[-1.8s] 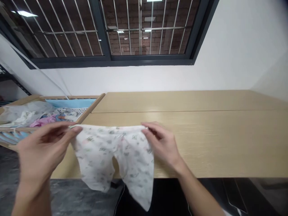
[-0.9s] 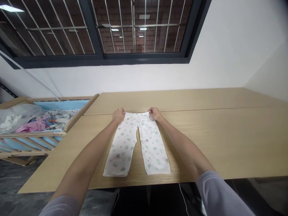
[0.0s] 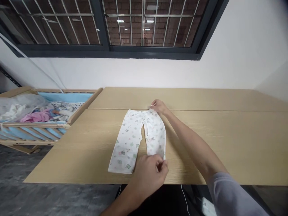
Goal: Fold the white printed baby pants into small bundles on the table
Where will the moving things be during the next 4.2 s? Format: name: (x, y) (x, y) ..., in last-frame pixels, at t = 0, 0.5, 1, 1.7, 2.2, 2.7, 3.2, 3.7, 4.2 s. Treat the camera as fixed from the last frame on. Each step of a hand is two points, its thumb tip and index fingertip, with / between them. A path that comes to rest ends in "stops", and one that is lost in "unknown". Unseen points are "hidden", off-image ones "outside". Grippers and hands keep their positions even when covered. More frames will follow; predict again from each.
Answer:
white printed baby pants: (139, 138) (128, 146) (123, 138) (128, 145) (126, 140) (130, 150) (132, 131) (131, 126) (132, 133)
left hand: (165, 162)/(161, 174) (109, 171)/(110, 180) (122, 192)/(123, 173) (127, 190)/(125, 173) (118, 182)/(120, 172) (107, 198)/(120, 186) (127, 115)/(129, 117) (136, 152)/(130, 145) (134, 154)/(130, 144)
right hand: (152, 108)/(152, 106) (129, 111)/(129, 109) (107, 158)/(101, 144) (128, 119)/(126, 113) (126, 191)/(124, 173) (143, 183)/(132, 179) (137, 116)/(136, 117) (123, 141)/(116, 132) (127, 125)/(123, 119)

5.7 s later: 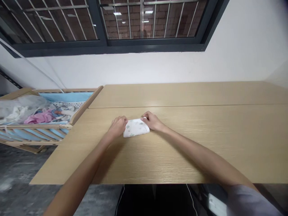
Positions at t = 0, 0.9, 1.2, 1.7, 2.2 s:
white printed baby pants: (136, 128) (136, 128) (137, 125) (142, 132) (143, 133)
left hand: (126, 121)/(127, 122) (133, 139)/(132, 125) (131, 131)/(133, 124) (138, 137)/(133, 131) (154, 156)/(147, 140)
right hand: (142, 118)/(143, 117) (145, 138)/(142, 120) (145, 130)/(140, 121) (143, 120)/(144, 113) (142, 135)/(134, 126)

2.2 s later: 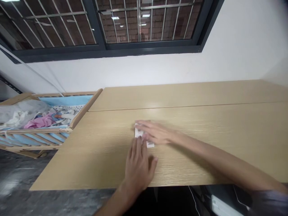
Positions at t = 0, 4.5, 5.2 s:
white printed baby pants: (142, 134) (103, 197) (109, 205)
left hand: (154, 157)/(147, 141) (95, 205)/(97, 204) (102, 196)/(102, 197)

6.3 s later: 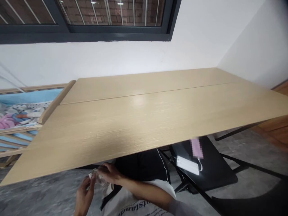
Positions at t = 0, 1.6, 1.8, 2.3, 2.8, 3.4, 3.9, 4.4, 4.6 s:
white printed baby pants: (101, 181) (82, 152) (111, 127) (123, 125) (124, 124) (123, 125) (111, 129) (111, 131) (110, 132)
left hand: (97, 176)/(97, 177) (4, 141)/(13, 140) (77, 99)/(77, 106) (108, 97)/(106, 98) (114, 100)/(112, 97) (153, 140)/(153, 142) (101, 148)/(103, 159) (93, 156)/(95, 163) (92, 157)/(92, 164)
right hand: (98, 172)/(99, 171) (109, 122)/(107, 116) (131, 95)/(128, 94) (135, 97)/(133, 95) (136, 98)/(135, 96) (133, 99)/(134, 98) (112, 96)/(113, 93) (107, 102)/(106, 99) (103, 100)/(105, 97)

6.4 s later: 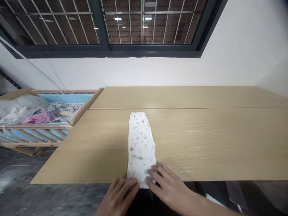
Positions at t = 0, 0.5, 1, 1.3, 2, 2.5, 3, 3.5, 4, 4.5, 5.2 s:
white printed baby pants: (141, 150) (142, 135) (140, 126) (140, 121) (140, 125) (141, 123) (143, 122) (141, 120) (141, 121) (143, 121) (148, 121)
left hand: (129, 192)/(141, 186) (130, 134)/(136, 129) (136, 113)/(136, 112) (148, 147)/(141, 141) (145, 143)/(141, 137) (132, 135)/(133, 139) (134, 122)/(134, 123) (134, 115)/(134, 114) (145, 124)/(140, 114) (144, 128)/(141, 116) (145, 122)/(142, 116)
right hand: (155, 185)/(144, 179) (148, 130)/(146, 124) (144, 114)/(144, 112) (136, 136)/(127, 129) (137, 115)/(134, 110) (151, 135)/(147, 131) (153, 119)/(149, 122) (149, 114)/(147, 111) (142, 126)/(139, 116) (145, 128)/(144, 115) (152, 111)/(156, 108)

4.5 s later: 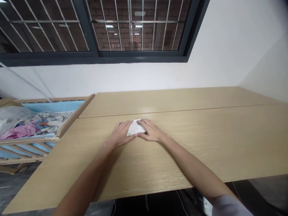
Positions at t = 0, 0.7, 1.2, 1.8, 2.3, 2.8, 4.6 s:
white printed baby pants: (135, 128) (140, 128) (139, 135) (137, 132) (138, 136) (140, 135) (85, 194)
left hand: (137, 135)/(134, 122) (137, 129)/(134, 123) (135, 134)/(131, 127) (151, 158)/(144, 150) (151, 157)/(144, 143) (141, 145)/(137, 141) outside
right hand: (138, 135)/(137, 122) (144, 117)/(148, 113) (140, 126)/(141, 120) (135, 149)/(125, 143) (139, 130)/(133, 124) (142, 125)/(141, 125) (117, 159)/(119, 143)

